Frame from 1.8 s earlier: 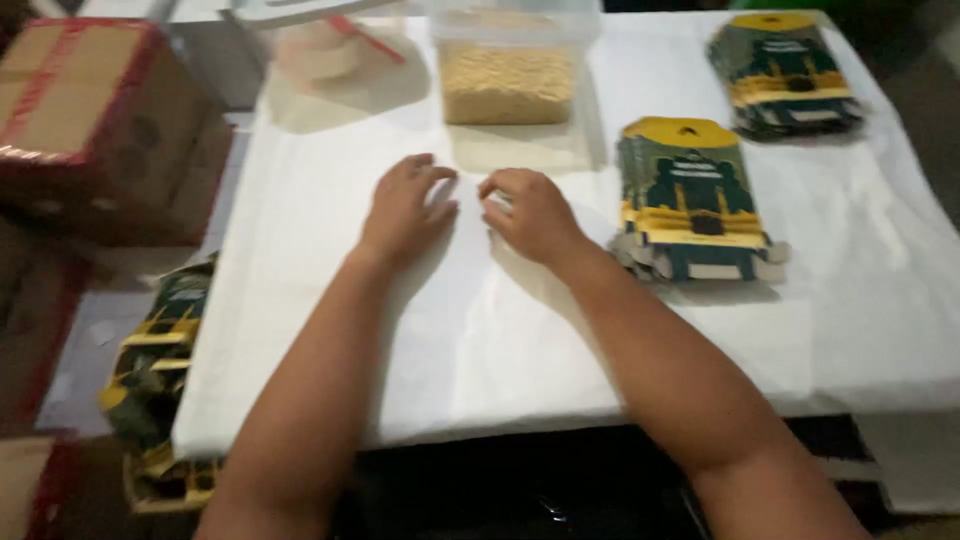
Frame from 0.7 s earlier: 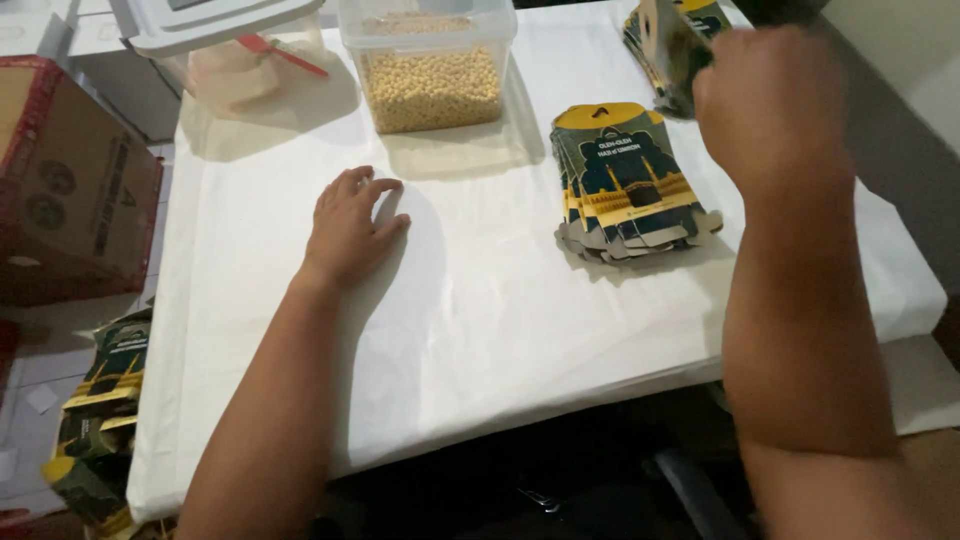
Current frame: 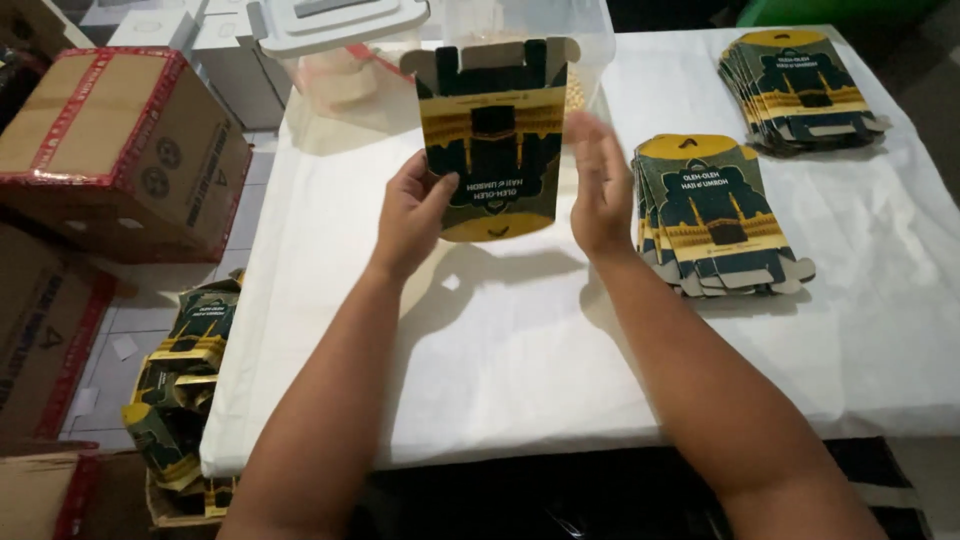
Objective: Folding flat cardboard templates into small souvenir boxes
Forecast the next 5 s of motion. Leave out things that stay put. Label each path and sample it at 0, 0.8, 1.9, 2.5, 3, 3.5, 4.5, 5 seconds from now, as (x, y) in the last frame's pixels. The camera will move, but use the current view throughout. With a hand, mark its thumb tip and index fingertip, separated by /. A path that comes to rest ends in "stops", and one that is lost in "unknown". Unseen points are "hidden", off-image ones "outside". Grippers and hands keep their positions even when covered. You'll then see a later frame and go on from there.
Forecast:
green and yellow cardboard souvenir box: (492, 141) (476, 158) (502, 193) (500, 195) (501, 192) (480, 188) (504, 171) (505, 168)
left hand: (464, 178)/(468, 164) (502, 214)/(425, 124) (468, 181)/(470, 151) (508, 245)/(500, 209) (503, 242)/(495, 225) (437, 200)/(410, 134) (508, 231)/(485, 193) (509, 227)/(498, 207)
right hand: (586, 149)/(572, 116) (528, 191)/(566, 126) (568, 205)/(588, 153) (509, 225)/(529, 202) (502, 238)/(508, 219) (502, 235)/(539, 204) (522, 220)/(548, 203) (514, 222)/(517, 210)

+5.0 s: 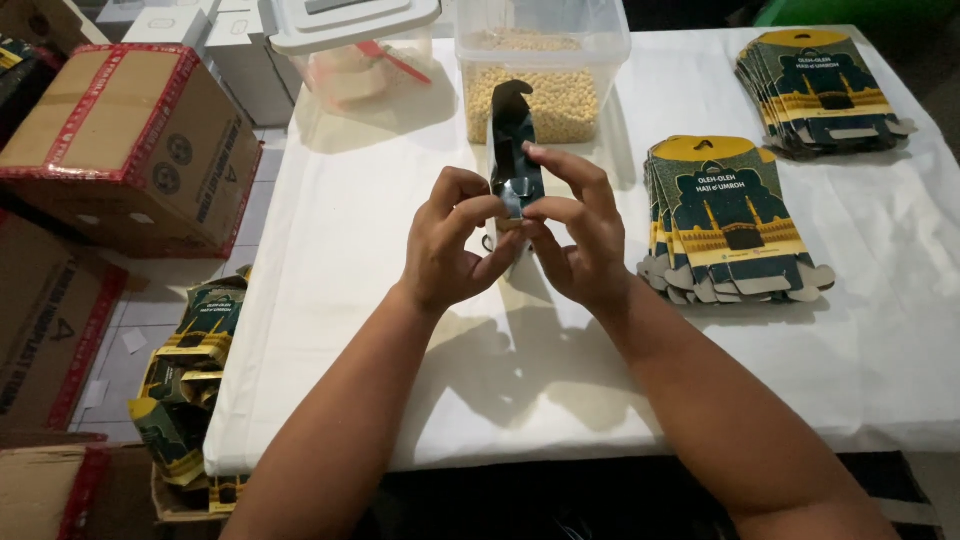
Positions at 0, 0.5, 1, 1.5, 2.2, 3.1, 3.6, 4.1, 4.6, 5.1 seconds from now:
green and yellow cardboard souvenir box: (514, 168) (509, 165) (517, 181) (532, 186) (518, 183) (493, 185) (489, 183) (502, 161) (493, 168) (517, 200)
left hand: (518, 229)/(507, 209) (489, 195)/(456, 161) (493, 207)/(486, 172) (520, 227)/(509, 178) (502, 202)/(509, 184) (498, 215)/(505, 196) (504, 207)/(495, 196) (477, 182)/(459, 157) (467, 176)/(407, 138) (533, 256)/(504, 197)
right hand: (523, 224)/(526, 212) (563, 219)/(576, 191) (555, 177)/(543, 176) (524, 191)/(528, 187) (547, 181)/(517, 166) (516, 204)/(520, 193) (500, 220)/(513, 166) (537, 181)/(546, 146) (516, 209)/(572, 135) (573, 249)/(538, 185)

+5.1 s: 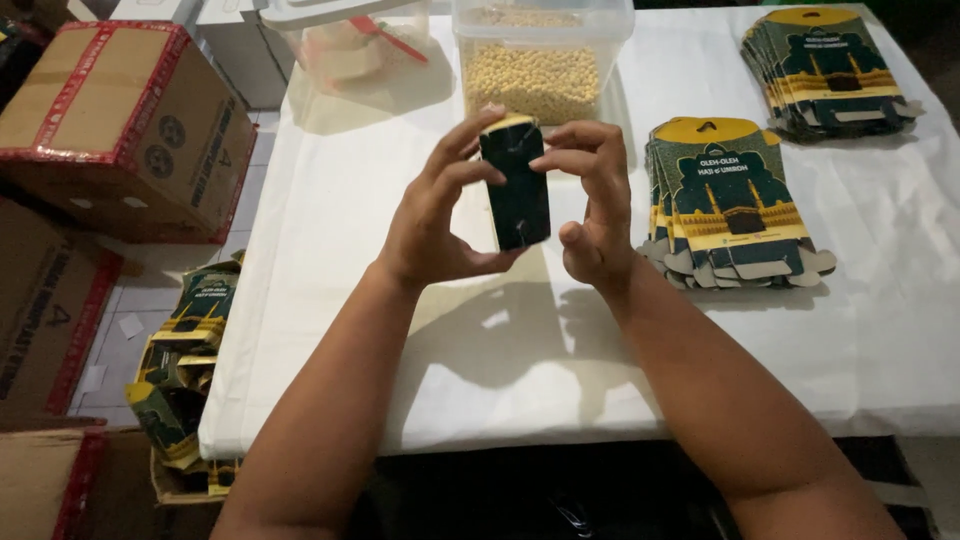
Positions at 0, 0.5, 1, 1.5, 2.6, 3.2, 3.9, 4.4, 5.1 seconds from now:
green and yellow cardboard souvenir box: (514, 180) (516, 171) (513, 169) (504, 164) (509, 167) (510, 176) (527, 102) (482, 158) (507, 173)
left hand: (531, 239)/(500, 177) (522, 217)/(494, 177) (535, 217)/(499, 165) (485, 186)/(465, 110) (508, 208)/(475, 169) (511, 199)/(481, 147) (467, 148)/(396, 90) (521, 223)/(417, 84) (501, 199)/(497, 109)
right hand: (571, 231)/(536, 165) (517, 187)/(539, 127) (516, 198)/(534, 120) (518, 195)/(545, 122) (516, 215)/(539, 159) (517, 206)/(554, 143) (555, 150)/(623, 89) (542, 170)/(528, 131) (549, 170)/(537, 160)

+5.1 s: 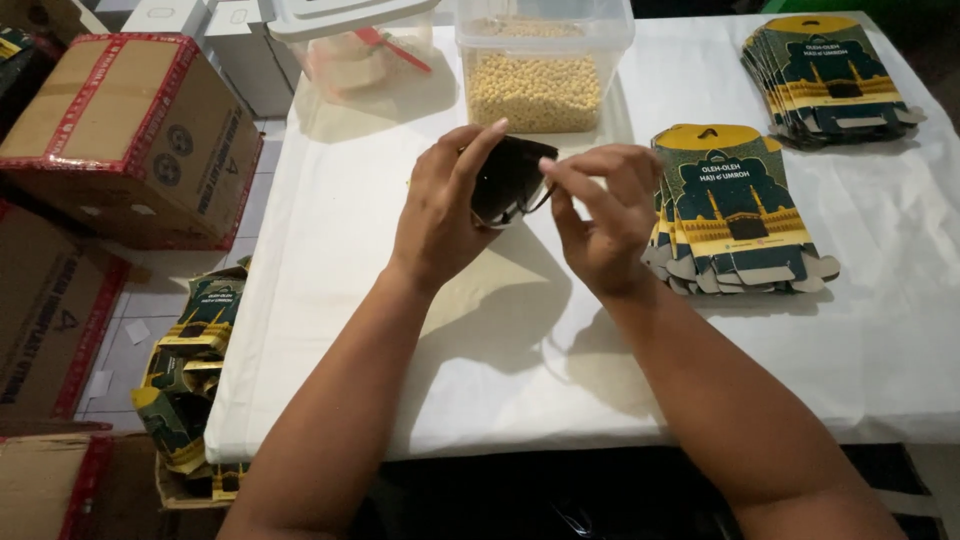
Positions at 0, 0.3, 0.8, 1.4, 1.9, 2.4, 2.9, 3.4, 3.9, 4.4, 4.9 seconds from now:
green and yellow cardboard souvenir box: (510, 180) (511, 192) (489, 184) (494, 185) (491, 194) (494, 199) (500, 199) (328, 184) hidden hidden hidden
left hand: (504, 205)/(500, 117) (520, 217)/(507, 129) (475, 179)/(429, 101) (461, 159)/(459, 137) (485, 174)/(450, 193) (456, 157)/(460, 190) (504, 233)/(500, 177) (320, 231)/(258, 183) (79, 319)/(91, 294) (463, 202)/(462, 182) (485, 212)/(483, 198)
right hand: (551, 177)/(539, 167) (562, 187)/(535, 153) (538, 178)/(537, 148) (530, 183)/(568, 141) (499, 197)/(500, 158) (546, 166)/(543, 170) (552, 185)/(501, 182) (491, 237)/(496, 217) (497, 231)/(499, 218) (495, 227)/(499, 214) (674, 218)/(736, 181)

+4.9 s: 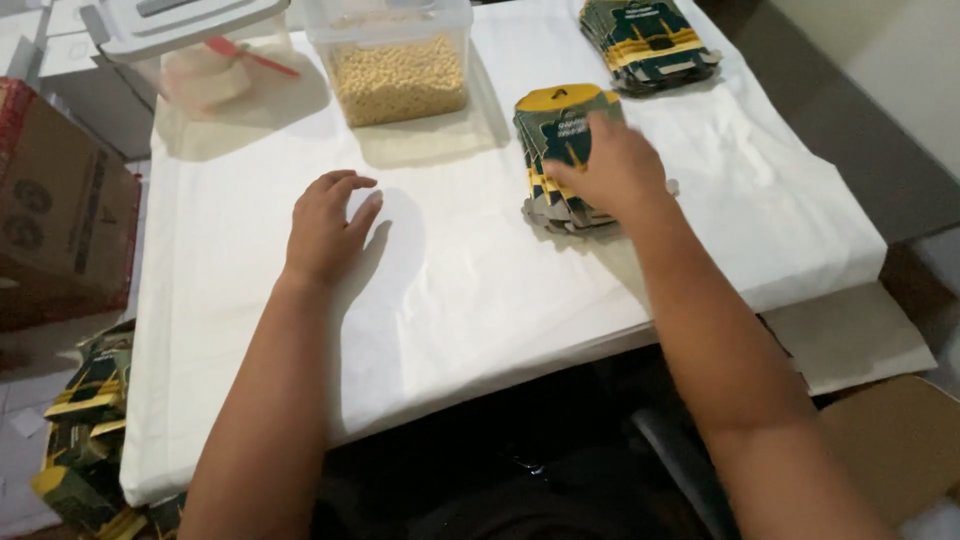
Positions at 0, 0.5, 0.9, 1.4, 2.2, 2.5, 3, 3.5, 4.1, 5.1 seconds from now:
green and yellow cardboard souvenir box: (588, 154) (593, 69) (373, 181) (327, 117) (338, 138) (343, 140) (331, 124) (341, 132) (357, 130) (391, 140)
left hand: (376, 195)/(373, 184) (375, 197)/(372, 183) (325, 171)/(352, 161) (347, 162)/(307, 124) (405, 215)/(257, 107) (345, 180)/(338, 147) (321, 158)/(322, 121) (403, 206)/(394, 169) (399, 195)/(393, 173) (410, 204)/(395, 164)
right hand: (546, 169)/(589, 128) (626, 70)/(643, 53) (389, 147)/(401, 156) (402, 146)/(400, 99) (397, 166)/(389, 126) (401, 176)/(403, 130) (431, 168)/(427, 130) (426, 192)/(416, 159) (403, 188)/(404, 167) (411, 174)/(410, 170)

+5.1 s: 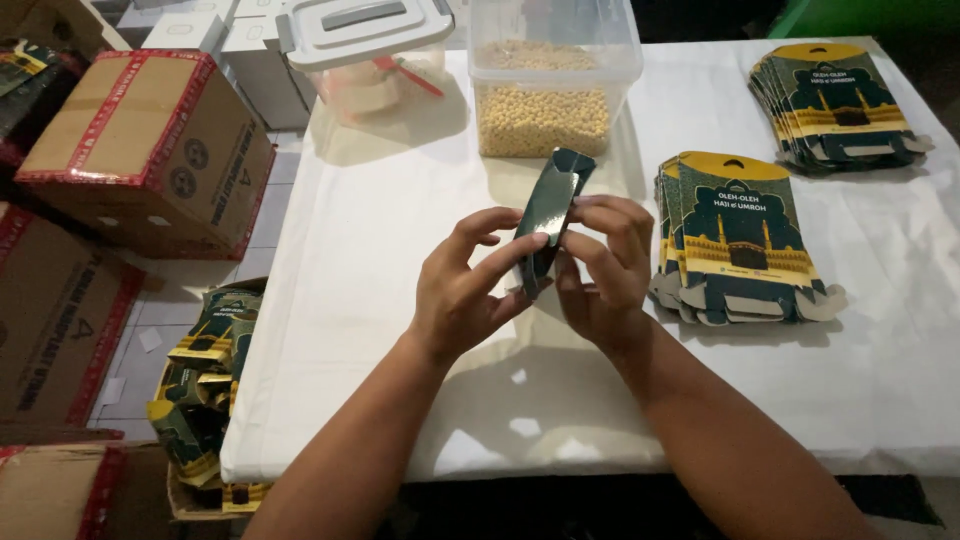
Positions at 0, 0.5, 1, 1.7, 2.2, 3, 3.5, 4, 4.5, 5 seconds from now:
green and yellow cardboard souvenir box: (549, 222) (528, 227) (516, 217) (529, 207) (533, 215) (539, 220) (516, 224) (509, 222) (501, 226) (497, 223)
left hand: (539, 271)/(540, 237) (535, 291)/(511, 237) (537, 283)/(498, 242) (510, 245)/(491, 206) (511, 249)/(514, 223) (526, 255)/(523, 226) (497, 251)/(513, 226) (517, 257)/(516, 238) (514, 259)/(511, 246) (518, 266)/(514, 246)
right hand: (553, 249)/(551, 242) (529, 296)/(530, 248) (523, 294)/(567, 252) (521, 345)/(512, 246) (535, 245)/(554, 222) (531, 234)/(546, 239) (561, 233)/(528, 201) (522, 241)/(525, 219) (529, 247)/(520, 229) (518, 249)/(512, 236)

